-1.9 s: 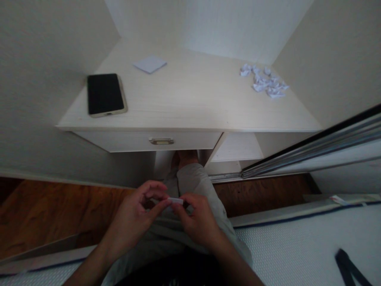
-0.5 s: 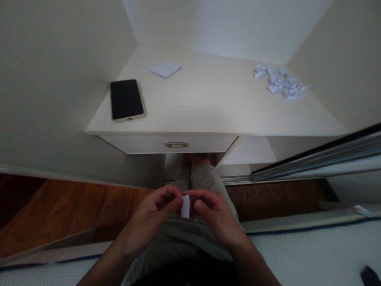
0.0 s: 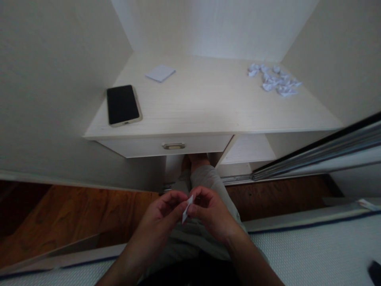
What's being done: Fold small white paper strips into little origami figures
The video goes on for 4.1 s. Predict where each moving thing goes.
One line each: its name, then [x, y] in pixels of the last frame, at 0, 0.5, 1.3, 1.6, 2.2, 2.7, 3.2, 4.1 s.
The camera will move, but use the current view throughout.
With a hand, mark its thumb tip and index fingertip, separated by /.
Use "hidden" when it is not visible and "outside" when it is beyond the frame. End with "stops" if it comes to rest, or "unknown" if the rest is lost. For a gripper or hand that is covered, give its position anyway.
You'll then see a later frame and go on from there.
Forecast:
left hand: [190, 203]/[187, 204] [189, 201]/[189, 199] [190, 198]/[187, 201] [188, 208]/[188, 209] [187, 207]/[188, 201] [184, 204]/[184, 201] [182, 211]/[190, 210] [180, 203]/[184, 204]
right hand: [185, 211]/[191, 204] [185, 203]/[192, 202] [187, 205]/[191, 204] [185, 220]/[189, 209] [195, 219]/[197, 202] [190, 207]/[193, 203] [194, 203]/[198, 199] [189, 212]/[192, 202]

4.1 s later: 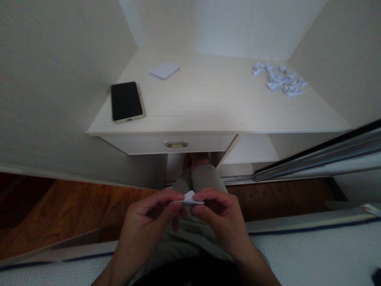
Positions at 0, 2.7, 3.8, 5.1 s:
small folded white paper: [190, 199] [194, 236] [197, 232] [207, 237]
left hand: [182, 202]/[186, 202] [178, 242]/[189, 237] [200, 256]/[194, 231] [215, 253]/[202, 245]
right hand: [192, 211]/[194, 201] [197, 241]/[189, 232] [207, 230]/[195, 228] [217, 229]/[207, 239]

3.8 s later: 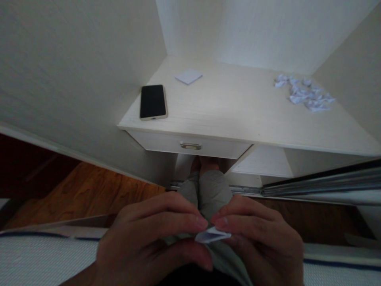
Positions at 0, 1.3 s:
small folded white paper: [211, 235] [222, 242]
left hand: [214, 260]/[209, 234] [228, 260]/[217, 249]
right hand: [220, 235]/[210, 231] [232, 237]/[222, 244]

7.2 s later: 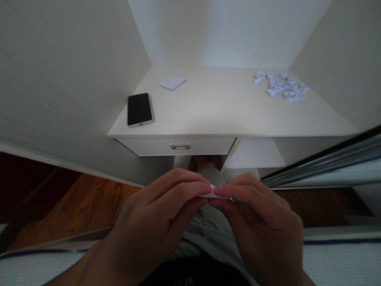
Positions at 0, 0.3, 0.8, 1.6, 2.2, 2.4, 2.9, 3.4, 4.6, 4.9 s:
small folded white paper: [213, 193] [213, 193] [210, 193] [208, 202] [210, 203] [210, 206] [212, 211] [217, 214] [205, 205] [195, 186]
left hand: [199, 194]/[212, 194] [202, 193]/[211, 197] [196, 190]/[204, 197] [190, 203]/[206, 203] [211, 200]/[209, 205] [216, 215]/[207, 206] [223, 219]/[207, 214] [218, 226]/[211, 219] [198, 202]/[205, 210] [180, 183]/[183, 190]
right hand: [215, 200]/[211, 201] [216, 198]/[214, 193] [208, 198]/[214, 197] [214, 206]/[213, 214] [224, 211]/[221, 220] [225, 214]/[221, 214] [228, 218]/[224, 218] [225, 222]/[221, 220] [211, 211]/[204, 221] [222, 190]/[217, 196]

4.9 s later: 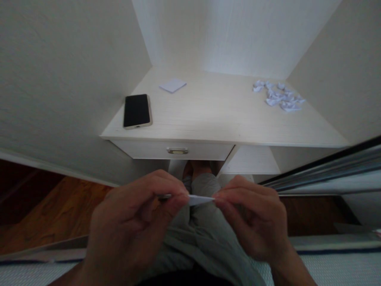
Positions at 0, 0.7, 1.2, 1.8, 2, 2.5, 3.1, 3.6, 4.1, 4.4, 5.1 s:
small folded white paper: [194, 199] [193, 198] [174, 189] [137, 184] [130, 179] [161, 183] [179, 177] [175, 177] [172, 179] [171, 178] [168, 181]
left hand: [179, 195]/[183, 204] [191, 190]/[193, 192] [176, 190]/[185, 185] [139, 186]/[149, 181] [130, 184]/[134, 181] [164, 186]/[163, 183] [181, 178]/[179, 179] [180, 176]/[180, 178] [176, 177]/[177, 177] [172, 179]/[173, 175] [171, 186]/[175, 183]
right hand: [222, 203]/[217, 210] [196, 207]/[190, 196] [177, 202]/[173, 195] [143, 187]/[134, 180] [132, 184]/[129, 181] [159, 179]/[160, 180] [184, 178]/[177, 176] [175, 177]/[174, 174] [172, 178]/[172, 177] [171, 178]/[174, 180] [168, 179]/[172, 183]

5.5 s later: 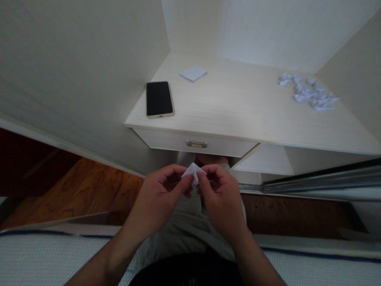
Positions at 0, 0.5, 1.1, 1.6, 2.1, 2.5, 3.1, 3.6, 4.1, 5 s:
small folded white paper: [194, 173] [192, 172] [193, 171] [188, 169] [188, 171] [184, 170] [186, 177] [185, 175] [186, 180] [185, 184]
left hand: [196, 178]/[196, 178] [194, 172]/[193, 174] [192, 174]/[190, 174] [187, 175]/[185, 171] [191, 177]/[189, 169] [188, 174]/[181, 167] [179, 172]/[180, 176] [176, 171]/[177, 173] [178, 175]/[180, 178] [179, 179]/[180, 188]
right hand: [197, 173]/[196, 176] [192, 179]/[192, 175] [188, 180]/[191, 176] [185, 178]/[187, 172] [188, 180]/[193, 175] [187, 174]/[187, 177] [187, 176]/[190, 182] [195, 172]/[192, 173] [194, 178]/[194, 181] [191, 181]/[192, 181]

